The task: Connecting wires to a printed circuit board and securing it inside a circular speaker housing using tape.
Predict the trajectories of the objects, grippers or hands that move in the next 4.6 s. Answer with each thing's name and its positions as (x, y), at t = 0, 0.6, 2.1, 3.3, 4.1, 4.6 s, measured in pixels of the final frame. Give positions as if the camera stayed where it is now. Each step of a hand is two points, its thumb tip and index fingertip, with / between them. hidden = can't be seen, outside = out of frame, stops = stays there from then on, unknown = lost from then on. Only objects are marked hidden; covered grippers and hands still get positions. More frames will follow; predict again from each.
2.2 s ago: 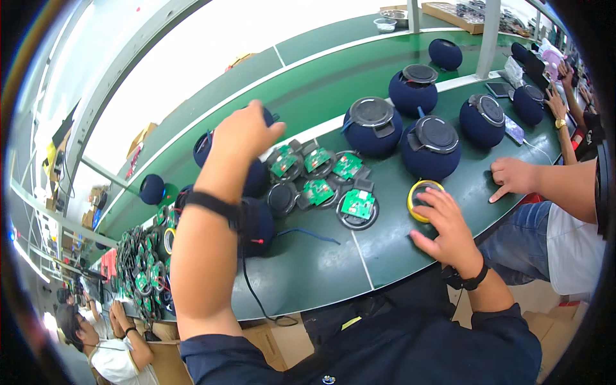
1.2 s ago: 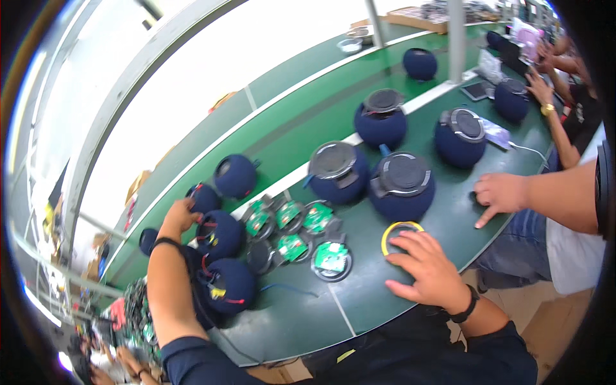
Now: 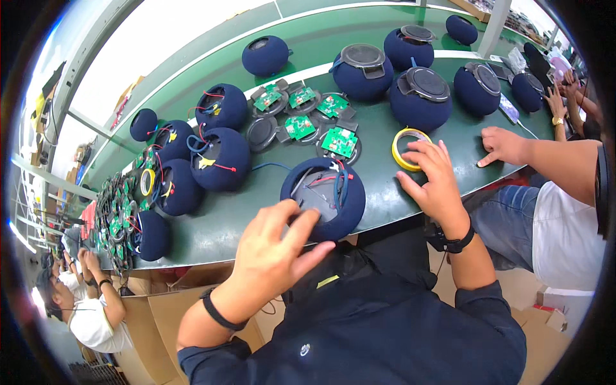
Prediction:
left hand: (322, 247)/(314, 215) (308, 229)/(286, 206) (308, 216)/(307, 204) (318, 217)/(320, 204) (328, 200)/(319, 191) (327, 194)/(323, 185)
right hand: (404, 176)/(409, 158) (350, 251)/(351, 172) (337, 185)/(336, 177) (342, 214)/(330, 175) (342, 212)/(331, 171) (339, 197)/(329, 157)

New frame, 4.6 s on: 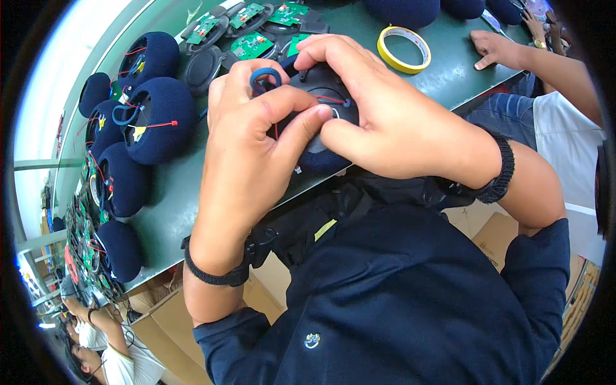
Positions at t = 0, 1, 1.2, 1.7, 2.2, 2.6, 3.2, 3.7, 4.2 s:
navy round speaker housing with wires: (318, 114) (318, 124) (321, 117) (320, 114) (325, 112) (323, 112) (324, 112) (326, 111) (335, 115)
left hand: (315, 116)/(307, 105) (318, 125)/(323, 107) (312, 139)/(324, 117) (309, 148)/(323, 125) (320, 149)/(330, 124) (294, 130)/(302, 96) (302, 83)/(299, 72) (336, 56)/(342, 41) (318, 59)/(321, 48)
right hand: (334, 116)/(308, 64) (352, 110)/(301, 43) (354, 111)/(305, 40) (344, 110)/(313, 58) (349, 120)/(314, 61) (349, 124)/(321, 61) (345, 124)/(322, 61) (344, 117)/(337, 55) (342, 119)/(345, 87)

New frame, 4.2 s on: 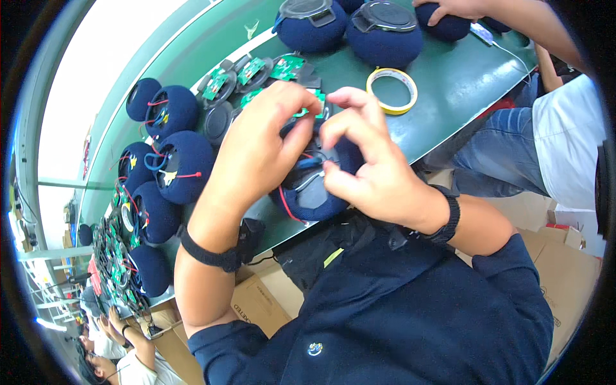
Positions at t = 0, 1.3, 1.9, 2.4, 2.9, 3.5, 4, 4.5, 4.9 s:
navy round speaker housing with wires: (316, 173) (316, 160) stops
yellow tape roll: (392, 90) (397, 90) (412, 143) (409, 130) (410, 165) (400, 141) (407, 155) (425, 93) (423, 93)
small strip of yellow tape: hidden hidden hidden hidden hidden (369, 188) (349, 223) (328, 254) (313, 276)
left hand: (308, 118)/(310, 108) (372, 88)/(376, 83) (354, 183)/(348, 120) (344, 203)/(336, 176) (364, 195)/(361, 183) (375, 199)/(361, 192) (379, 198)/(368, 214) (388, 290)/(373, 296) (313, 283)/(296, 282)
right hand: (331, 168)/(329, 143) (378, 160)/(379, 136) (431, 196)/(434, 178) (407, 187)/(429, 172) (411, 221)/(442, 193) (389, 187)/(408, 174) (392, 198)/(406, 188) (418, 113)/(424, 109) (374, 157)/(377, 142)

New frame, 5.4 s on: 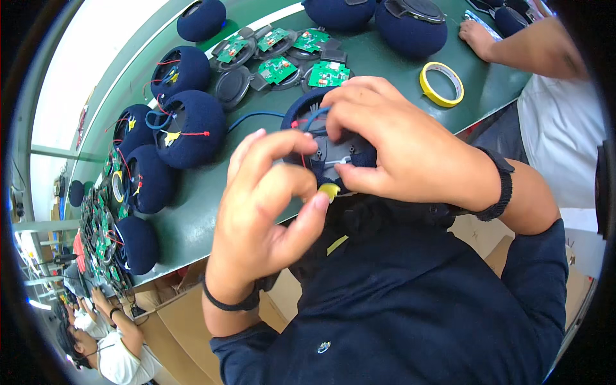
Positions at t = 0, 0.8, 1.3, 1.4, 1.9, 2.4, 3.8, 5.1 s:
navy round speaker housing with wires: (329, 142) (339, 134) (345, 136) (345, 135) (342, 138) (346, 138) stops
small strip of yellow tape: (328, 191) (344, 163) (350, 178) (350, 178) (346, 154) (354, 153) (351, 146) (353, 144)
left hand: (316, 199)/(304, 194) (325, 167)/(319, 160) (339, 178)/(336, 166) (339, 177)/(335, 168) (341, 155)/(332, 149) (345, 151)/(332, 140) (339, 158)/(343, 144) (316, 143)/(328, 136)
right hand: (349, 164)/(346, 133) (352, 139)/(363, 70) (355, 134)/(345, 87) (356, 134)/(343, 90) (354, 132)/(339, 92) (353, 136)/(341, 91) (358, 136)/(354, 88) unknown

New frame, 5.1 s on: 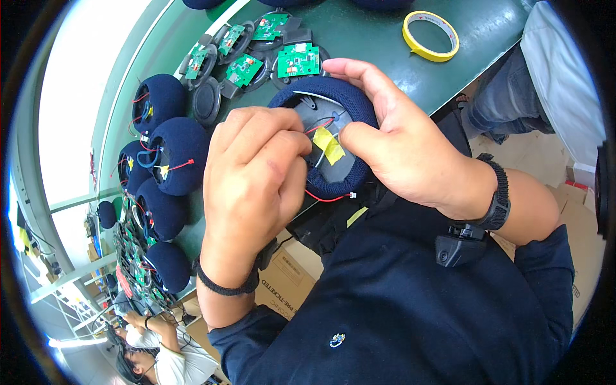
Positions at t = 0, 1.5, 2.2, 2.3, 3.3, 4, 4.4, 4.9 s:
navy round speaker housing with wires: (322, 135) (325, 134) (323, 135) (324, 135) (316, 136) (303, 149) (303, 144) (296, 145)
small strip of yellow tape: (328, 145) (336, 148) (334, 147) (335, 147) (328, 144) (315, 164) (315, 155) (303, 150)
left hand: (292, 149)/(300, 142) (319, 156)/(319, 134) (317, 159)/(319, 137) (317, 156)/(319, 136) (310, 189)/(275, 158) (259, 147)/(252, 140) (319, 187)/(284, 186) (325, 180)/(321, 156)

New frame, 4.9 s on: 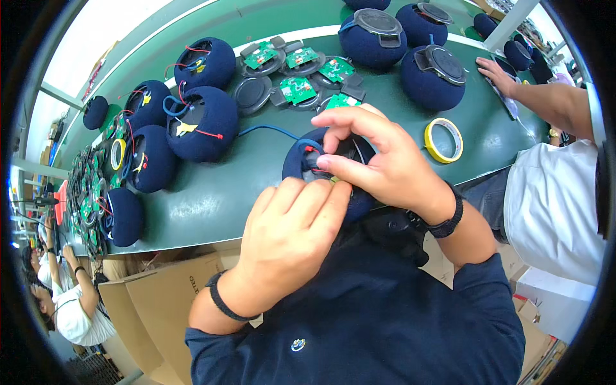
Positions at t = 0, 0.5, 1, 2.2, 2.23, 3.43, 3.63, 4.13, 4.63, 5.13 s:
green circuit board on black round cover: (342, 104) (342, 104) (342, 104) (342, 104) (342, 104) (229, 97) (254, 253) (274, 173) (290, 180) (289, 177)
small strip of yellow tape: (335, 179) (337, 192) (335, 185) (335, 185) (335, 185) (335, 185) (335, 185) hidden hidden hidden
left hand: (330, 209)/(341, 190) (326, 134)/(315, 136) (342, 106)/(340, 118) (316, 136)/(317, 122) (311, 128)/(316, 114) (205, 108)/(187, 70) (251, 281)/(153, 199) (276, 196)/(217, 157) (291, 207)/(229, 163) (291, 204)/(228, 158)
right hand: (328, 162)/(320, 126) (347, 174)/(339, 156) (340, 154)/(351, 150) (359, 155)/(361, 133) (361, 155)/(363, 134) (358, 166)/(359, 159) (335, 170)/(337, 153) (332, 192)/(325, 182) (335, 203)/(333, 185) (332, 200)/(337, 190)

